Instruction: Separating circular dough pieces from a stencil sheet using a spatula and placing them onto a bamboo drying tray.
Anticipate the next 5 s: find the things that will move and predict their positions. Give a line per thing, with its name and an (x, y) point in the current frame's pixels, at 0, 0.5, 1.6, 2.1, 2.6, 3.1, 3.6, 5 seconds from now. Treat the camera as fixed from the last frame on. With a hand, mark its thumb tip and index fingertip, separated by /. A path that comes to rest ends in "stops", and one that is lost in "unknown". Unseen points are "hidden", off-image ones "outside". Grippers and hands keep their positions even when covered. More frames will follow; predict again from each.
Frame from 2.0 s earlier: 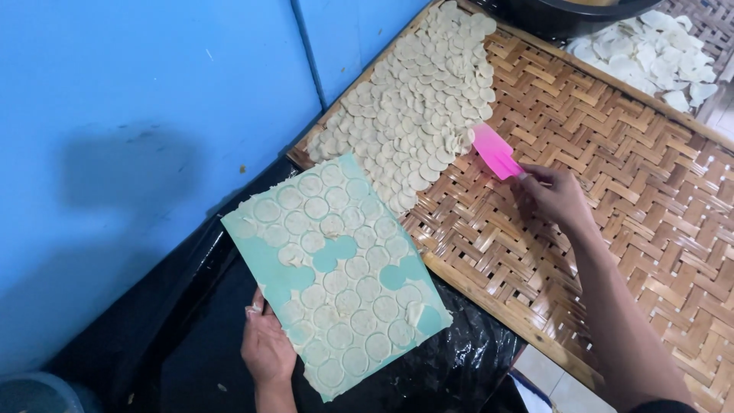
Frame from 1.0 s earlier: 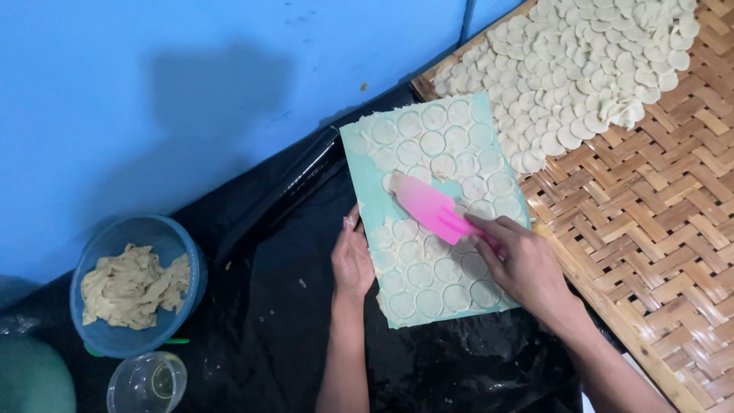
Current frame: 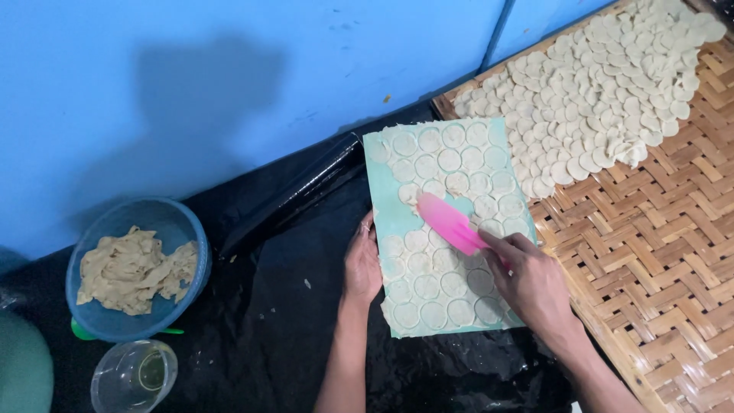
mint green stencil sheet: (451, 227) (452, 224) (450, 223) (451, 222) (451, 226) (435, 235) (431, 232) (480, 227)
pink spatula: (455, 228) (446, 250) (442, 257) (433, 260) (482, 243) (670, 198) (660, 179) (642, 245)
round dough piece: (393, 247) (393, 247) (393, 247) (395, 243) (449, 212) (665, 155) (648, 144) hidden
left hand: (362, 224)/(382, 203) (362, 224)/(380, 203) (361, 224)/(380, 203) (361, 223)/(379, 201) (381, 236)/(381, 206) (377, 233)/(384, 209) (377, 229)/(385, 213) (415, 225)/(428, 210)
right hand: (485, 254)/(480, 232) (479, 275)/(474, 256) (472, 278)/(468, 260) (464, 280)/(456, 261) (516, 275)/(507, 257) (688, 229)/(698, 215) (672, 205)/(680, 194) (657, 291)/(666, 268)

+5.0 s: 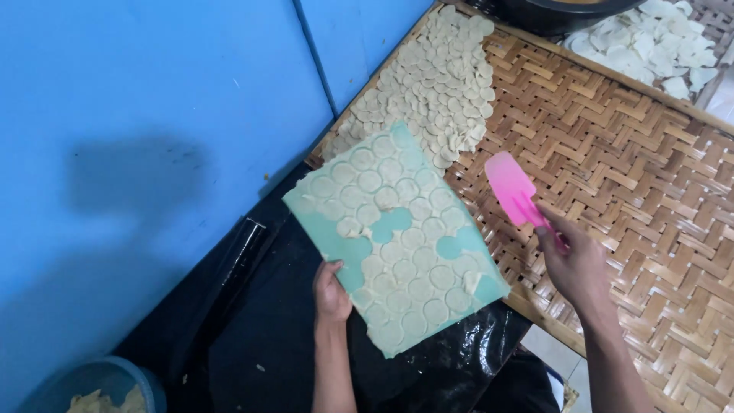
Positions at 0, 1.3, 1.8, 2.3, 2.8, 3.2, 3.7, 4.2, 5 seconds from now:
mint green stencil sheet: (396, 236) (435, 254) (437, 254) (435, 252) (426, 251) (417, 249) (414, 249) (414, 252) (416, 255)
pink spatula: (517, 196) (385, 216) (378, 217) (374, 220) (410, 199) (524, 144) (529, 135) (525, 130) (523, 133)
round dough piece: (305, 205) (305, 205) (331, 205) (334, 204) (382, 171) (516, 108) (513, 105) (511, 99) (501, 106)
left hand: (339, 262)/(346, 242) (374, 261)/(376, 241) (377, 261)/(379, 241) (375, 261)/(377, 241) (370, 261)/(372, 240) (359, 259)/(360, 239) stops
right hand: (543, 229)/(543, 207) (415, 240)/(408, 217) (404, 236)/(398, 217) (402, 238)/(393, 219) (440, 227)/(428, 206) (541, 170)/(543, 151) (550, 155)/(547, 141) (552, 148)/(546, 130) (544, 155)/(544, 136)

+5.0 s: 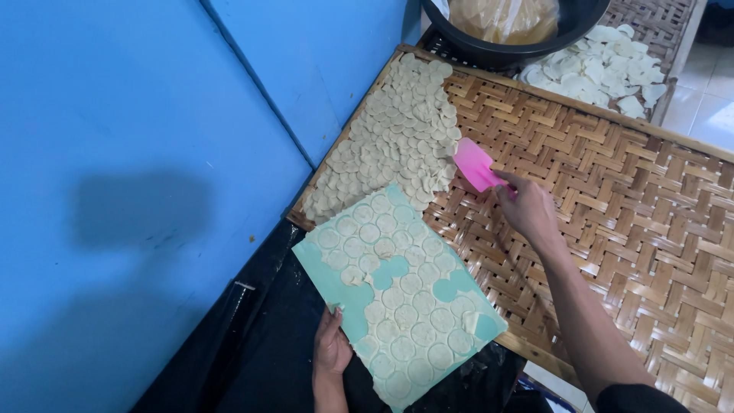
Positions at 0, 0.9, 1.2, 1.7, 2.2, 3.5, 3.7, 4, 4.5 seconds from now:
mint green stencil sheet: (397, 297) (400, 293) (404, 292) (407, 288) (406, 288) (388, 286) stops
pink spatula: (478, 169) (487, 166) (442, 199) (373, 246) (367, 247) (476, 150) (469, 152) (485, 149) (386, 228)
round dough piece: (328, 239) (328, 239) (328, 239) (328, 239) (328, 239) (453, 130) (445, 133) stops
right hand: (501, 187)/(498, 169) (508, 185)/(503, 168) (476, 219)/(466, 202) (403, 266)/(392, 246) (393, 264)/(383, 244) (495, 169)/(496, 155) (487, 168)/(486, 155) (500, 168)/(498, 152) (418, 243)/(407, 224)

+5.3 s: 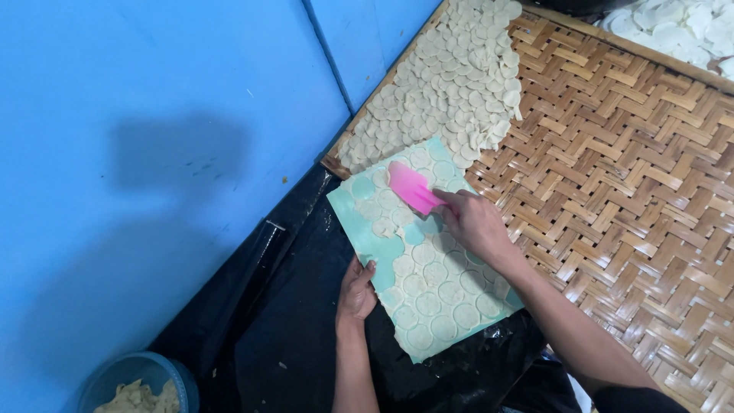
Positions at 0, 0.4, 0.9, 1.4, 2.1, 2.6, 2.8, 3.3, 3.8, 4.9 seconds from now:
pink spatula: (416, 192) (414, 194) (481, 152) (538, 113) (451, 175) (436, 184) (434, 184) (437, 179) (429, 186) (543, 99)
round dough piece: (382, 179) (383, 176) (460, 125) (517, 90) (520, 94) (520, 94) (520, 94) (520, 94) (520, 94) hidden
round dough piece: (400, 164) (400, 164) (400, 164) (400, 164) (400, 164) (400, 164) (400, 164) (402, 165) (403, 167) (520, 79)
right hand: (444, 210)/(437, 190) (443, 213)/(434, 195) (502, 180)/(494, 162) (554, 131)/(558, 119) (481, 197)/(472, 177) (463, 203)/(457, 186) (461, 203)/(453, 184) (465, 199)/(459, 183) (455, 203)/(447, 186) (570, 116)/(565, 102)

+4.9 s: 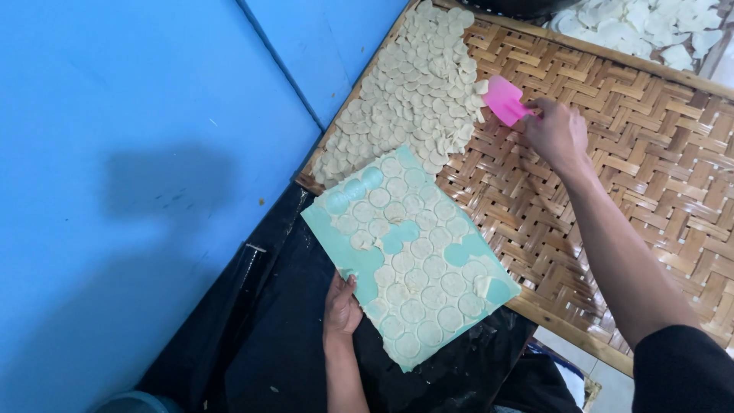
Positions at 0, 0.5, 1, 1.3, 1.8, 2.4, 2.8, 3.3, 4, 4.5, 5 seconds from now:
pink spatula: (508, 104) (503, 107) (437, 186) (435, 184) (429, 185) (436, 184) (414, 221) (390, 253) (386, 260) (393, 265) (400, 256)
round dough piece: (391, 168) (391, 168) (391, 168) (391, 168) (399, 167) (399, 163) (370, 208) (355, 251) stops
right hand: (534, 120)/(528, 106) (535, 128)/(527, 115) (465, 208)/(457, 188) (463, 205)/(454, 185) (457, 204)/(451, 187) (465, 204)/(454, 190) (450, 234)/(434, 222) (421, 262)/(411, 247) (430, 270)/(412, 254) (436, 273)/(412, 258) (436, 267)/(423, 253)

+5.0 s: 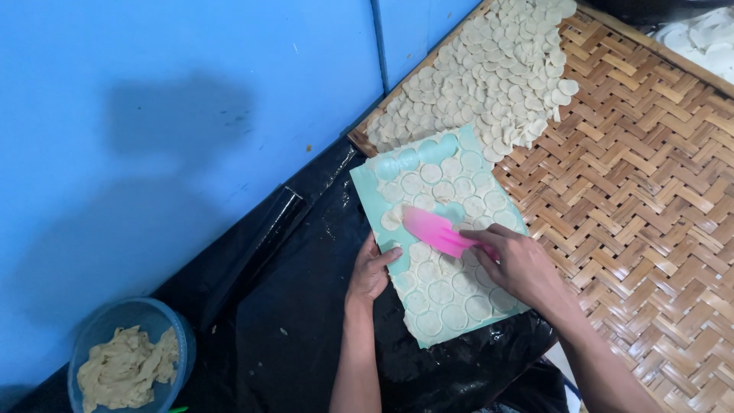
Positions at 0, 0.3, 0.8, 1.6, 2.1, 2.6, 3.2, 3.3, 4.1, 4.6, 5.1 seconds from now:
pink spatula: (439, 234) (435, 235) (424, 233) (583, 88) (586, 81) (453, 218) (430, 251) (430, 251) (423, 271) stops
round dough piece: (391, 219) (391, 219) (391, 218) (563, 62) (559, 66) (569, 71) stops
left hand: (401, 252)/(394, 216) (400, 251)/(392, 216) (401, 251)/(392, 217) (392, 246)/(387, 216) (393, 248)/(385, 218) (382, 240)/(389, 215) (397, 246)/(393, 215) (397, 247)/(392, 217) (380, 254)/(391, 218) (384, 258)/(391, 214) (391, 260)/(392, 213)
right hand: (475, 252)/(464, 236) (469, 254)/(458, 237) (454, 251)/(446, 232) (603, 109)/(607, 95) (612, 98)/(601, 81) (492, 238)/(479, 220) (468, 270)/(458, 254) (468, 272)/(458, 253) (458, 285)/(446, 279) (451, 285)/(439, 278) (457, 281)/(443, 275)

